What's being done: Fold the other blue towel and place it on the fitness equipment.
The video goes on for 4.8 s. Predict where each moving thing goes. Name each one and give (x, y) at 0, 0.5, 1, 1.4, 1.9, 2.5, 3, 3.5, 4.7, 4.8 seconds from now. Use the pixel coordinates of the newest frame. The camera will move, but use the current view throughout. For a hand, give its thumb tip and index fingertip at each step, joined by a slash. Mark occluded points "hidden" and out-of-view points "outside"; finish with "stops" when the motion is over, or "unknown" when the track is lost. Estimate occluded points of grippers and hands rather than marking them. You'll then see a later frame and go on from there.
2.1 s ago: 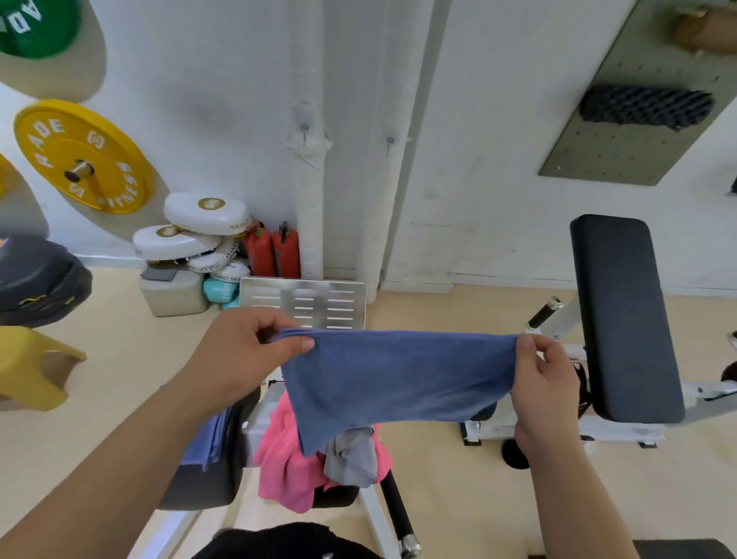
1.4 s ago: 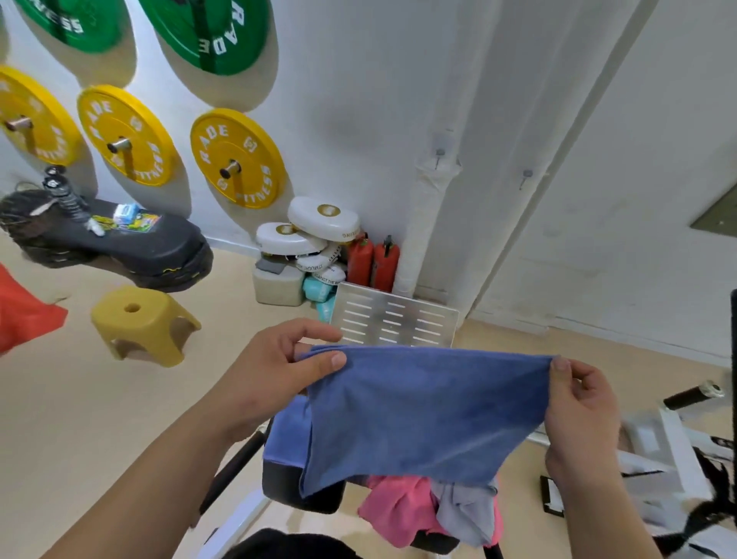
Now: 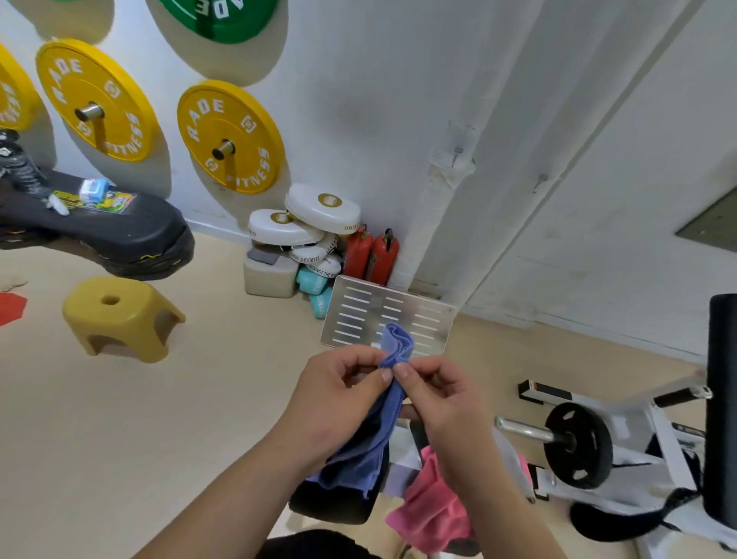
blue towel: (378, 417) (418, 475) (433, 459) (431, 429) (453, 472) (431, 467) (440, 431) (435, 442) (347, 435) (351, 435)
left hand: (385, 372)/(396, 361) (412, 421)/(428, 413) (433, 427)/(444, 417) (424, 345)/(435, 343) (423, 422)/(411, 394) (412, 417)/(412, 393) (395, 408)/(397, 398) (406, 431)/(405, 400) (310, 446)/(301, 410) (319, 439)/(324, 398)
right hand: (398, 367)/(400, 371) (432, 420)/(435, 428) (482, 418)/(465, 418) (486, 421)/(466, 403) (500, 398)/(475, 387) (474, 475)/(483, 413) (491, 434)/(487, 415) (475, 412)/(460, 412) (371, 459)/(374, 415) (369, 459)/(379, 417)

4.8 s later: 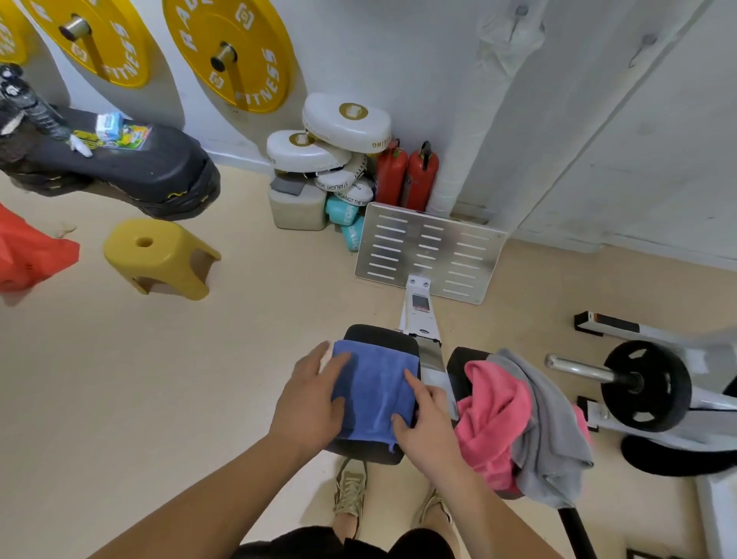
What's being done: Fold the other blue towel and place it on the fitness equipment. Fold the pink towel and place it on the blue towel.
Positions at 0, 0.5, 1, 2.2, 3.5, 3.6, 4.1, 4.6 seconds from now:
blue towel: (375, 390) (363, 378) (394, 412) stops
pink towel: (493, 420) (493, 420) (524, 408) (512, 431) outside outside outside outside
gray towel: (550, 432) (550, 432) (556, 428) (571, 437) hidden hidden hidden hidden
left hand: (338, 396)/(343, 351) (403, 433)/(415, 398) (527, 465)/(535, 456) (492, 414)/(501, 415) outside outside (614, 433)/(635, 446) (585, 441)/(655, 449)
right hand: (397, 414)/(408, 369) (489, 451)/(485, 432) (563, 441)/(570, 425) (587, 455)/(583, 429) outside outside outside outside

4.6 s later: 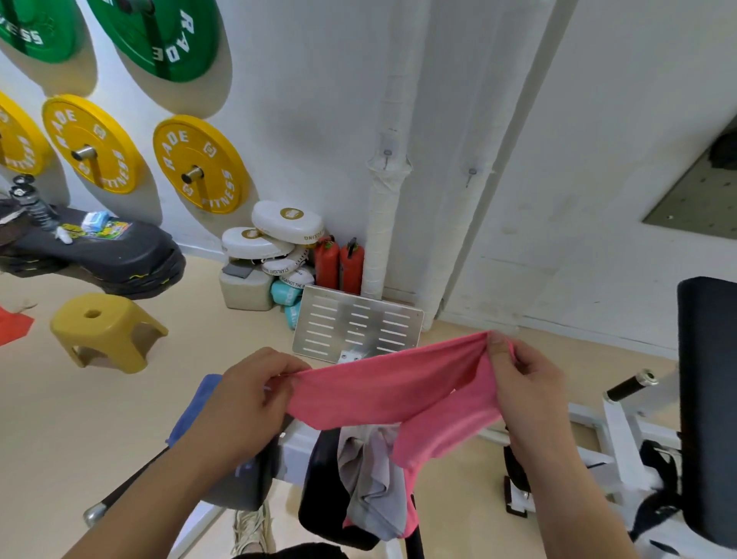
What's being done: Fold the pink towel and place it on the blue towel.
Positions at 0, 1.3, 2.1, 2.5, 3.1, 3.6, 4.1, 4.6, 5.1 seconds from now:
pink towel: (405, 394) (397, 418) (395, 463) (394, 470) (351, 429) (380, 396) (403, 433) (401, 438) (411, 391)
left hand: (286, 384)/(315, 379) (323, 332)/(317, 340) (392, 391)/(403, 377) (403, 416)/(413, 390) (331, 329)/(348, 329) (264, 313)/(276, 307) (310, 360)/(316, 366) (314, 369)/(326, 380) (299, 322)/(311, 325)
right hand: (495, 334)/(480, 355) (488, 372)/(481, 381) (407, 395)/(403, 390) (413, 419)/(381, 405) (412, 430)/(393, 424) (500, 383)/(475, 390) (502, 370)/(493, 383) (509, 389)/(493, 401) (536, 336)/(521, 349)

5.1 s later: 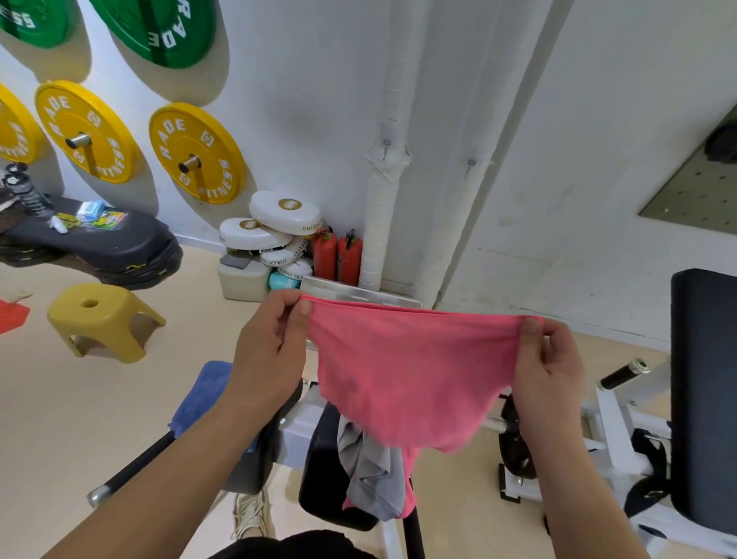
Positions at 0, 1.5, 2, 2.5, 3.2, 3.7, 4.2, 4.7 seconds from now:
pink towel: (411, 371) (366, 402) (364, 404) (394, 434) (348, 390) (298, 395) (219, 380) (218, 387)
left hand: (302, 304)/(314, 308) (368, 369)/(378, 358) (332, 308)/(341, 299) (361, 402)/(361, 375) (310, 383)/(306, 378) (267, 387)/(272, 352) (193, 373)/(206, 344) (187, 389)/(205, 360)
right hand: (533, 318)/(518, 331) (392, 386)/(361, 370) (403, 393)/(398, 401) (425, 366)/(417, 364) (385, 375)/(385, 368) (339, 349)/(334, 364) (254, 399)/(273, 350) (248, 396)/(250, 394)

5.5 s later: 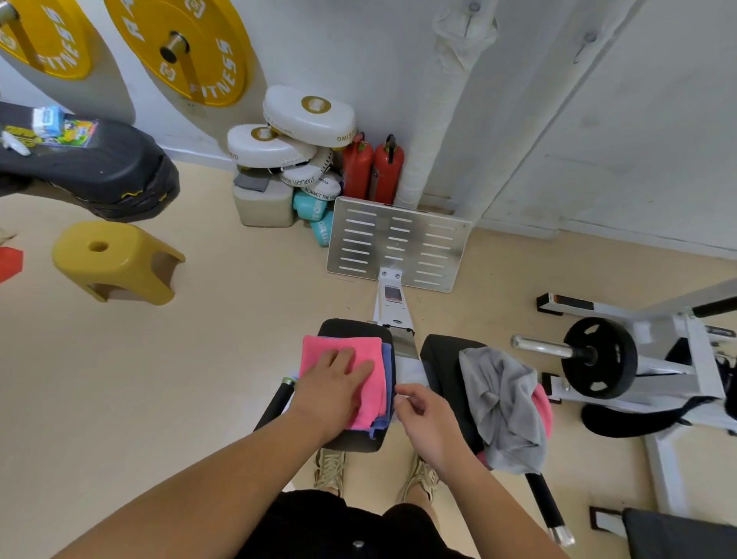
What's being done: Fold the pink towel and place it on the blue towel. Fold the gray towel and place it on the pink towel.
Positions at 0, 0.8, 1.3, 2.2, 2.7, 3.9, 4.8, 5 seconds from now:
pink towel: (348, 375) (377, 399) stops
gray towel: (504, 407) (499, 403) (505, 412) (604, 413) (625, 342) (668, 411) (618, 366) (631, 434)
left hand: (356, 392)/(368, 357) (536, 420)/(529, 415) (538, 397)/(528, 405) outside (643, 329)/(676, 338) outside (685, 350)/(695, 355) outside
right hand: (399, 398)/(388, 392) (586, 443)/(573, 441) (590, 436)/(578, 420) outside outside outside outside outside

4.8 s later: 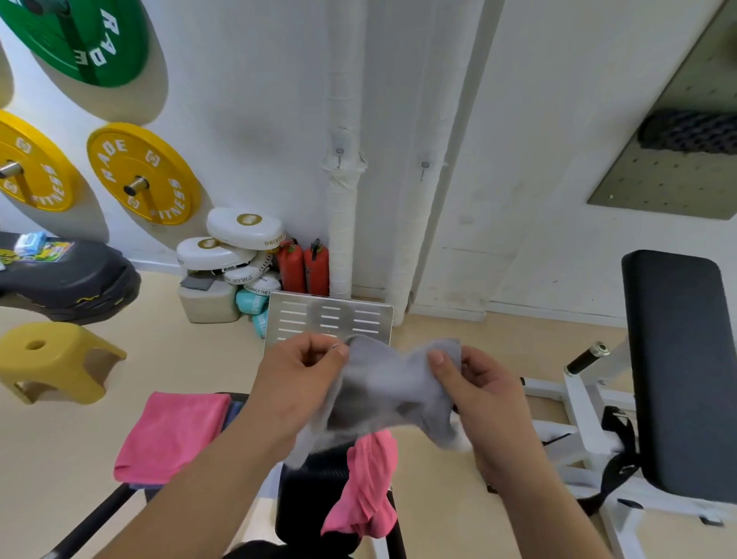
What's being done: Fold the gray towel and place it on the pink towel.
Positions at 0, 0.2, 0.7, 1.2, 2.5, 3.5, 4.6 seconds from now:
gray towel: (383, 390) (388, 450) (375, 463) (368, 471) (340, 400) (358, 367) (262, 368)
left hand: (341, 346)/(345, 348) (370, 368)/(377, 370) (376, 395)/(393, 384) (383, 418)/(389, 388) (274, 325)/(287, 322) (244, 324)/(259, 315) (270, 342)/(280, 335)
right hand: (434, 358)/(426, 362) (402, 368)/(400, 405) (386, 396)/(368, 399) (399, 425)/(364, 403) (430, 436)/(454, 440) (468, 331)/(465, 341) (290, 345)/(273, 332)

